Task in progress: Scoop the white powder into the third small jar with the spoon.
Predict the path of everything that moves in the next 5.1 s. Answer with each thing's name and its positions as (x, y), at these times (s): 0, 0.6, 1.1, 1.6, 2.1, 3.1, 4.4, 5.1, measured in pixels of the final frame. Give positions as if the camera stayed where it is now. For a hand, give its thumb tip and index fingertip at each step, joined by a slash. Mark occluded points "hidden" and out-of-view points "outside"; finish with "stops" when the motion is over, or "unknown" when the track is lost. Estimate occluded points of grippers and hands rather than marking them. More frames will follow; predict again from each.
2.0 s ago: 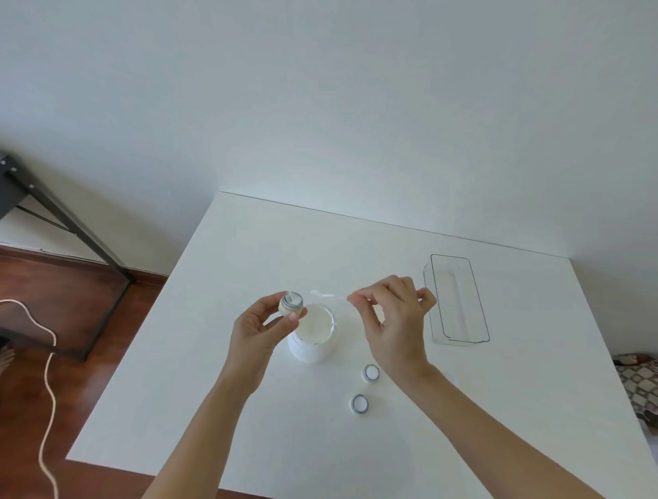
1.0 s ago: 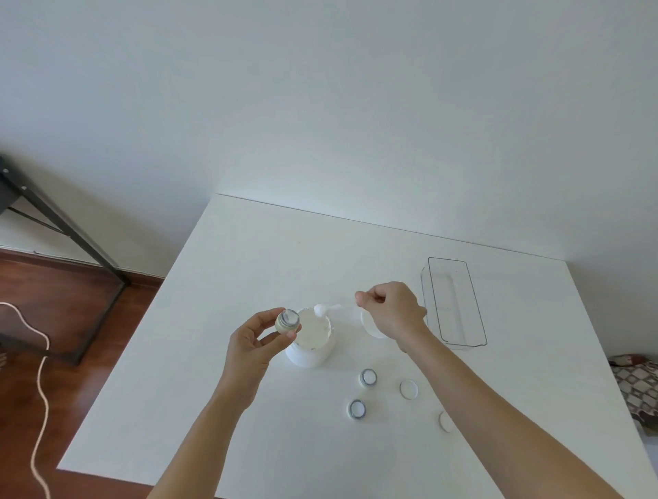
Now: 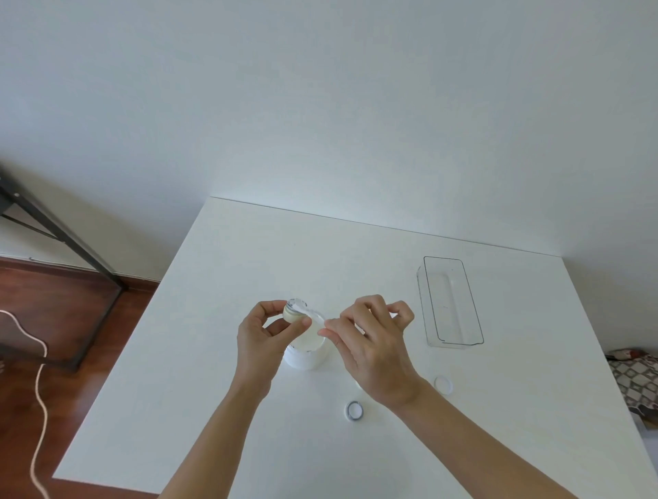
small clear plastic spoon: (311, 314) (321, 311) (327, 310) (314, 316) (332, 301) (328, 311) (341, 316) (340, 325)
small glass jar: (295, 311) (275, 326) (282, 330) (297, 320) (298, 321) (297, 321) (288, 334) (303, 341)
left hand: (306, 323)/(291, 308) (285, 342)/(271, 323) (294, 345)/(278, 328) (309, 331)/(293, 318) (307, 338)/(293, 317) (307, 339)/(297, 316) (297, 350)/(289, 328) (306, 356)/(304, 335)
right hand: (329, 312)/(338, 325) (312, 315)/(320, 323) (352, 294)/(356, 313) (330, 312)/(337, 323) (364, 289)/(365, 307) (355, 288)/(358, 309) (368, 310)/(365, 322) (355, 315)/(355, 324)

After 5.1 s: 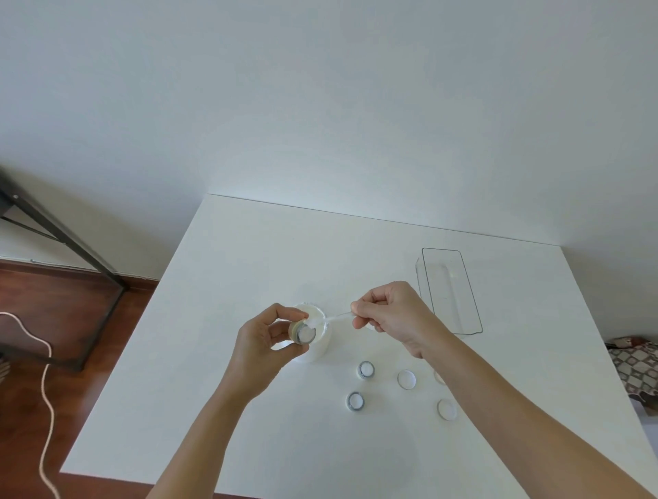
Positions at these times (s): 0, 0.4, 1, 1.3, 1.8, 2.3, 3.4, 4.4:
small clear plastic spoon: (338, 316) (344, 306) (335, 325) (330, 315) (329, 316) (322, 317) (325, 309) (334, 317)
small glass jar: (302, 332) (293, 330) (283, 329) (293, 326) (298, 328) (302, 334) (296, 316) (269, 328)
left hand: (305, 348)/(303, 326) (298, 348)/(293, 324) (294, 347)/(283, 327) (308, 341)/(291, 322) (310, 343)/(296, 325) (311, 353)/(305, 329) (312, 328)/(292, 310) (287, 339)/(260, 328)
right hand: (353, 306)/(353, 315) (361, 296)/(361, 303) (351, 319)/(350, 326) (355, 307)/(350, 314) (353, 306)/(347, 313) (343, 302)/(336, 311) (349, 300)/(342, 305) (349, 307)/(344, 316)

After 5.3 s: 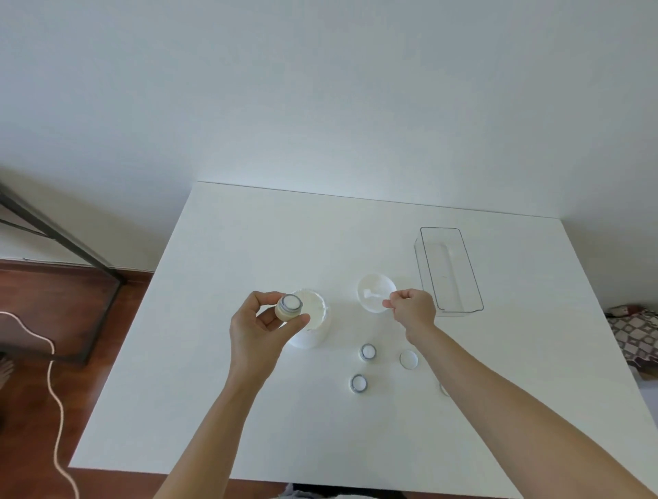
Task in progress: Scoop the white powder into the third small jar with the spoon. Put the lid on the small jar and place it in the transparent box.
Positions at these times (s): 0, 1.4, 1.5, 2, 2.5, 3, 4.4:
small clear plastic spoon: (377, 295) (392, 302) stops
small glass jar: (289, 308) (410, 364) (417, 362) (429, 347) (420, 347) (414, 343) (411, 344)
small gold lid: (408, 359) (434, 345) (446, 340) (448, 342) (431, 343) stops
left hand: (303, 321)/(283, 304) (422, 379)/(401, 348) (428, 379)/(406, 357) (454, 366)/(418, 345) (434, 368)/(418, 344) (430, 365)/(407, 340) (426, 363)/(404, 342)
right hand: (396, 296)/(391, 300) (429, 342)/(433, 335) (444, 338)/(450, 332) (447, 357)/(452, 334) (423, 343)/(425, 319) (422, 331)/(430, 331) (419, 352)/(416, 303)

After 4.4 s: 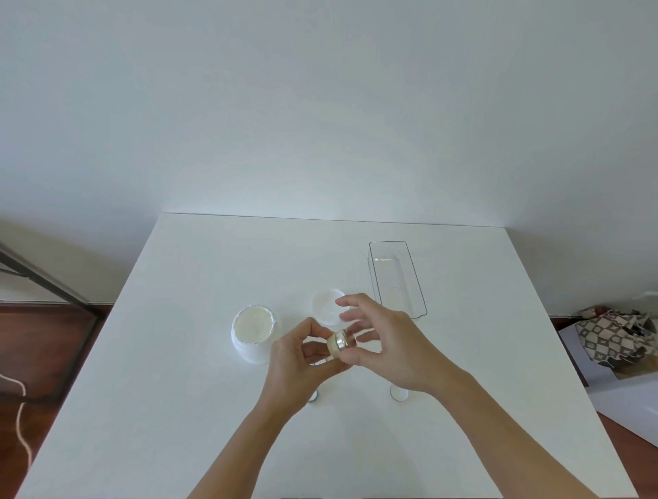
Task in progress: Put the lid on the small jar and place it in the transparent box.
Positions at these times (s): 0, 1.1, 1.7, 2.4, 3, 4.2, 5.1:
small glass jar: (336, 345) (342, 349) (342, 349) (359, 364) stops
small glass jar: (313, 396) (313, 396) (313, 396) (313, 396) (310, 394) (348, 354) (353, 351)
small gold lid: (344, 341) (348, 345) (346, 345) (360, 361) stops
small gold lid: (399, 392) (399, 392) (399, 392) hidden hidden (355, 349) (361, 349)
left hand: (351, 361)/(330, 343) (356, 367)/(337, 347) (356, 366)/(337, 349) (283, 371)/(293, 378) (314, 412)/(309, 386) (355, 370)/(351, 341) (360, 367)/(356, 339)
right hand: (336, 350)/(335, 305) (339, 346)/(348, 292) (339, 353)/(350, 292) (359, 366)/(356, 334) (402, 373)/(391, 362) (353, 354)/(366, 354) (353, 330)/(375, 356)

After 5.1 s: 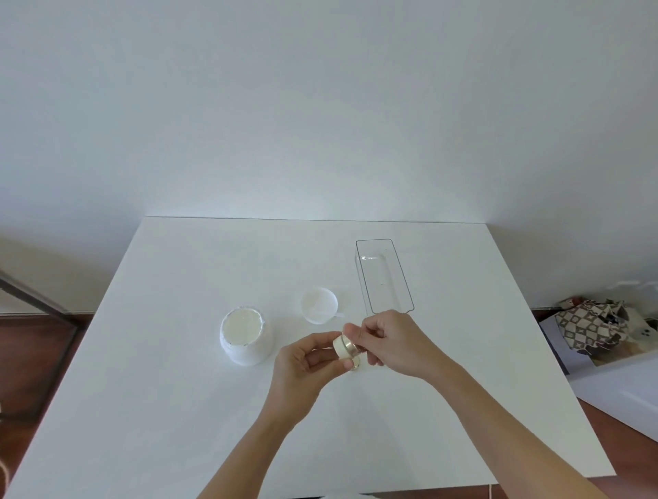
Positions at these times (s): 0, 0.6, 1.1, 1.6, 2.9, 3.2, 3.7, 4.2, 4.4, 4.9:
small glass jar: (342, 348) (341, 350) (345, 357) (346, 371) (358, 388) stops
small glass jar: (310, 360) (310, 360) (310, 360) (310, 360) (314, 359) (323, 350) (330, 334) stops
small gold lid: (351, 345) (349, 346) (353, 356) (353, 369) (358, 387) stops
small gold lid: hidden hidden hidden hidden (382, 357) (365, 342) (340, 321) (336, 326) (336, 330) (338, 333)
left hand: (350, 363)/(345, 336) (350, 367)/(344, 338) (352, 371)/(348, 344) (354, 388)/(350, 361) (322, 373)/(315, 357) (331, 365)/(322, 345) (339, 348)/(335, 320) (339, 348)/(332, 312) (339, 351)/(334, 312) (337, 352)/(330, 328)
right hand: (341, 326)/(364, 352) (346, 352)/(346, 308) (345, 340)/(349, 317) (347, 372)/(348, 331) (387, 362)/(374, 347) (358, 346)/(365, 338) (340, 332)/(349, 322) (333, 331)/(336, 324) (330, 328)/(341, 334) (331, 322)/(344, 340)

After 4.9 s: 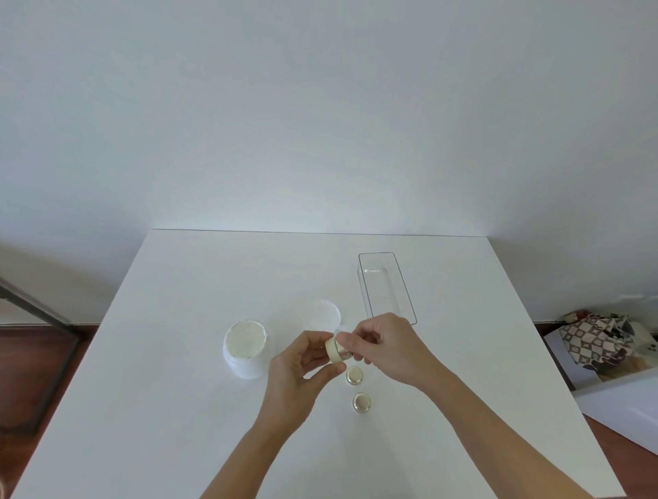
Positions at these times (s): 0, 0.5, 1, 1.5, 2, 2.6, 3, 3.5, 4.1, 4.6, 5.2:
small glass jar: (355, 377) (355, 377) (355, 377) (355, 377) (355, 377) (355, 377) (358, 370) (373, 337) (382, 316) (377, 318) (377, 318)
small glass jar: (334, 350) (332, 350) (339, 351) (345, 358) (358, 368) (406, 312) (394, 315) stops
small gold lid: (355, 376) (355, 376) (355, 376) (355, 376) (355, 376) (355, 376) (357, 369) (370, 336) (382, 315) stops
small gold lid: (342, 347) (339, 346) (347, 349) (353, 355) (364, 368) (408, 312) (394, 315) stops
left hand: (341, 365)/(334, 341) (338, 365)/(334, 343) (345, 364)/(340, 341) (352, 370)/(347, 347) (364, 382)/(361, 358) (338, 379)/(368, 360) (359, 379)/(364, 362) (377, 347)/(375, 328) (374, 315)/(386, 308) (382, 310)/(389, 301) (355, 409)/(362, 390)
right hand: (336, 336)/(348, 353) (337, 344)/(336, 342) (342, 331)/(353, 354) (346, 360)/(349, 352) (360, 359)/(362, 371) (409, 316)/(408, 307) (402, 306)/(396, 308) (398, 310)/(392, 305) (415, 316)/(409, 309) stops

